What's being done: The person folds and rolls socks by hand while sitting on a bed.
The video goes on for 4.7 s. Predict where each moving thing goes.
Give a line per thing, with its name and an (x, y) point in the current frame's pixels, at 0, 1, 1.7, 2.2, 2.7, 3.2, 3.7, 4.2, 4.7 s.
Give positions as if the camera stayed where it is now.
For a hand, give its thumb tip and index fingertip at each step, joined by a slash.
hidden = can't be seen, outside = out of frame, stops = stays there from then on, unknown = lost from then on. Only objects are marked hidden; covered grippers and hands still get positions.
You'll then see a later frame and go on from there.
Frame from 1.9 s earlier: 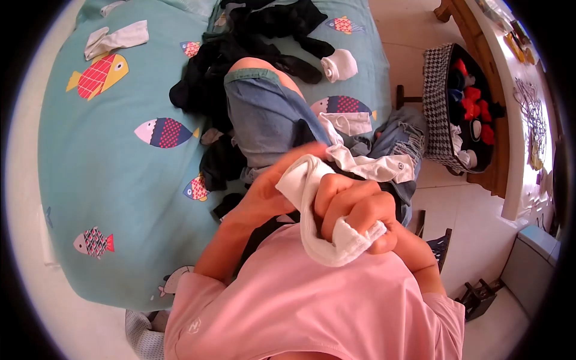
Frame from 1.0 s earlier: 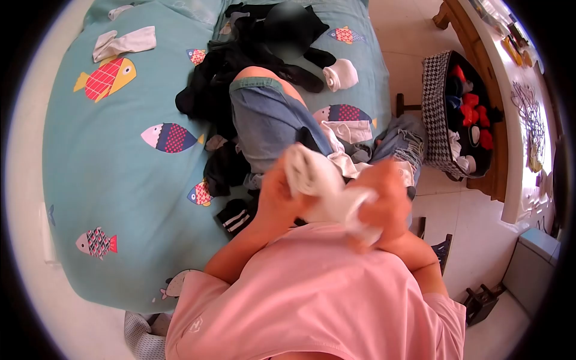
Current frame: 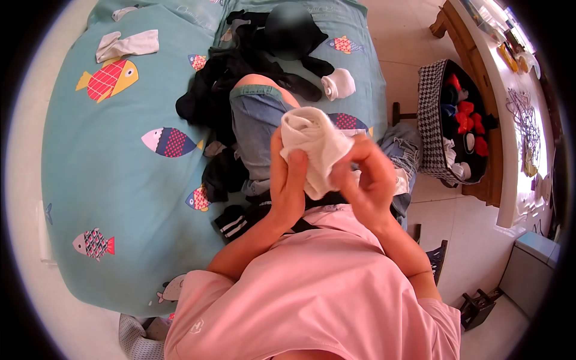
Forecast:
cream-white sock pair: (315, 148) (310, 137) (316, 139) (326, 125) (325, 150) (352, 188) (449, 213) (469, 218) (469, 218)
left hand: (294, 149)/(294, 116) (312, 161)/(320, 125) (311, 144)/(301, 113) (320, 155)/(321, 117) (311, 138)/(323, 123) (315, 157)/(324, 153) (289, 138)/(301, 136) (290, 140)/(295, 136) (376, 146)/(379, 145)
right hand: (330, 169)/(336, 162) (321, 165)/(329, 150) (329, 160)/(336, 153) (329, 152)/(325, 144) (348, 143)/(343, 145) (376, 165)/(369, 171) (418, 158)/(418, 154) (403, 169)/(402, 166) (456, 220)/(453, 220)

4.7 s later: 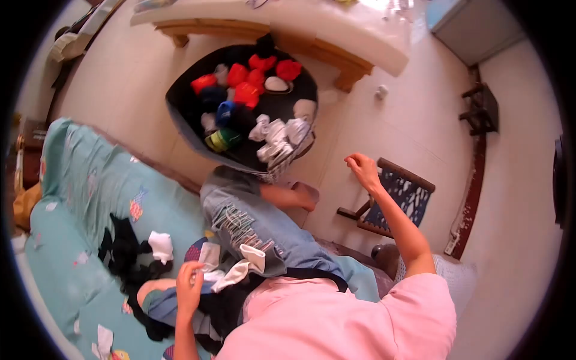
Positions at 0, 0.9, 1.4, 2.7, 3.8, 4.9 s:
cream sock with logo: (238, 270) (238, 270) (238, 270) (230, 270) (248, 215) (229, 239)
white sock: (210, 258) (210, 258) (210, 258) (210, 258) (200, 274) (189, 312)
left hand: (200, 274)/(202, 267) outside outside (203, 316)/(198, 309) (184, 304)/(182, 300) (175, 341)/(175, 337)
right hand: (350, 159)/(349, 160) (237, 204)/(235, 191) (186, 263)/(182, 263) (184, 246)/(176, 239) (253, 216)/(246, 202) (172, 298)/(180, 292)

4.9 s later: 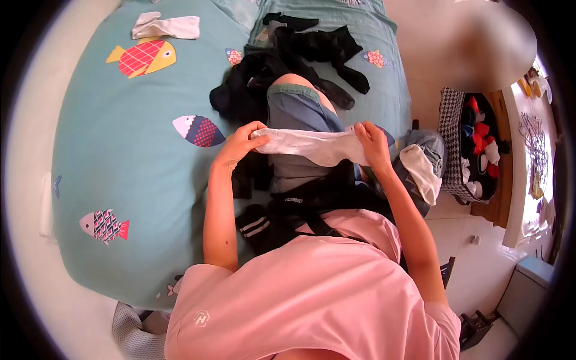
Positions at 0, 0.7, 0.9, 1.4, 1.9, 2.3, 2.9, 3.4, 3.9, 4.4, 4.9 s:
white sock: (315, 146) (298, 140) (310, 145) (310, 145) (310, 145) (310, 145) (310, 148) (344, 195) (339, 231) (366, 209) (377, 187)
white sock: (166, 27) (166, 27) (163, 27) (298, 80) (329, 175) (333, 191) (312, 151) (346, 194) (352, 227) (377, 207) (385, 187)
left hand: (270, 136)/(267, 134) (208, 65)/(206, 58) (192, 44)/(187, 35) (289, 50)/(289, 32) (332, 208)/(351, 183) (292, 204)/(293, 189) (268, 127)/(263, 120) (311, 140)/(303, 132) (344, 224)/(356, 203) (379, 194)/(371, 164) (369, 176)/(360, 156)
right hand: (356, 126)/(358, 133) (311, 163)/(304, 133) (304, 174)/(294, 147) (353, 119)/(374, 79) (362, 164)/(352, 166) (361, 195)/(363, 182) (352, 149)/(354, 149) (390, 242)/(379, 225) (372, 286)/(360, 279) (379, 266)/(369, 251) (385, 242)/(388, 222)

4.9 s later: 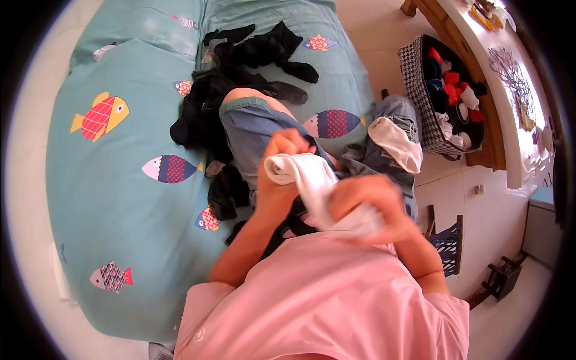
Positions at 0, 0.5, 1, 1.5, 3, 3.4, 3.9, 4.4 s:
white sock: (315, 184) (333, 162) (304, 152) (308, 143) (464, 109) (457, 117) stops
white sock: (315, 184) (332, 162) (303, 152) (308, 143) (464, 109) (457, 117) stops
black sock with white lettering: hidden hidden hidden hidden (229, 60) (223, 55) (300, 113) (316, 159)
left hand: (314, 172)/(300, 154) (328, 177)/(318, 137) (312, 163)/(302, 122) (339, 177)/(302, 124) (285, 94)/(285, 89) (237, 75)/(239, 74) (303, 59)/(302, 48) (280, 162)/(269, 152)
right hand: (341, 238)/(335, 219) (341, 178)/(351, 162) (329, 184)/(332, 145) (333, 163)/(334, 156) (473, 116)/(475, 114) (420, 116)/(419, 106) (322, 73)/(327, 48) (345, 123)/(339, 119)

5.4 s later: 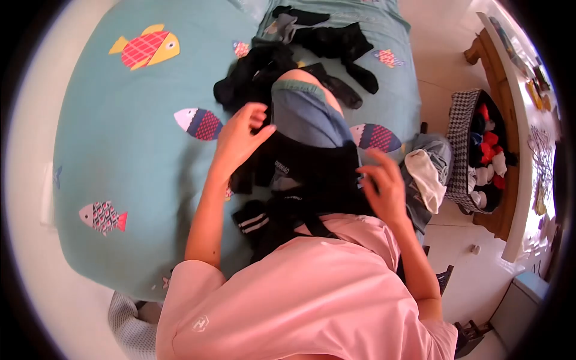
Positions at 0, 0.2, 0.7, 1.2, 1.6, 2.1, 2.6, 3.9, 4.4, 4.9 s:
black sock with white lettering: (311, 162) (311, 162) (311, 162) (311, 162) (311, 162) (315, 160) (316, 164) (405, 244) (478, 245) (445, 211)
black sock with white lettering: (360, 75) (365, 77) (376, 62) (311, 188) (309, 172) (308, 163) (308, 164) (320, 218) (356, 186) (346, 156)
left hand: (270, 127)/(263, 111) (363, 93)/(363, 91) (380, 59)/(374, 24) (274, 146)/(282, 135) (260, 152)/(257, 147) (268, 147)/(264, 143) (268, 150)/(268, 137) (357, 193)/(359, 197) (363, 174)/(387, 160) (354, 153)/(373, 131)
right hand: (367, 181)/(365, 169) (339, 196)/(337, 181) (399, 148)/(424, 118) (349, 194)/(348, 189) (363, 171)/(366, 164) (354, 170)/(357, 164) (354, 174)/(360, 168) (362, 293)/(355, 278) (374, 244)/(387, 235) (367, 198)/(374, 191)

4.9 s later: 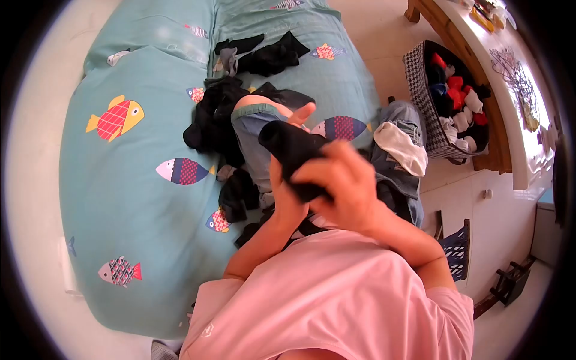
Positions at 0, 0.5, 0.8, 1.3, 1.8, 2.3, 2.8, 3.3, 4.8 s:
black sock with white lettering: (297, 155) (294, 129) (292, 128) (338, 166) (406, 129) hidden hidden hidden hidden
black sock with white lettering: (297, 155) (294, 129) (293, 128) (337, 166) (405, 129) hidden hidden hidden hidden
dark grey sock: (285, 95) (285, 95) (285, 95) (285, 95) (285, 95) (280, 95) (304, 64) (269, 138) (285, 151)
left hand: (288, 148)/(304, 124) (293, 157)/(298, 126) (298, 151)/(297, 125) (308, 168)/(333, 160) (348, 168)/(359, 149) (253, 84)/(254, 80) (293, 63)/(295, 59) (234, 134)/(248, 112) (280, 174)/(272, 150)
right hand: (312, 181)/(303, 172) (320, 164)/(323, 131) (320, 160)/(325, 142) (350, 117)/(349, 123) (430, 131)/(419, 130) (439, 86)/(438, 69) (380, 116)/(378, 94) (304, 149)/(301, 142) (301, 138)/(296, 119)

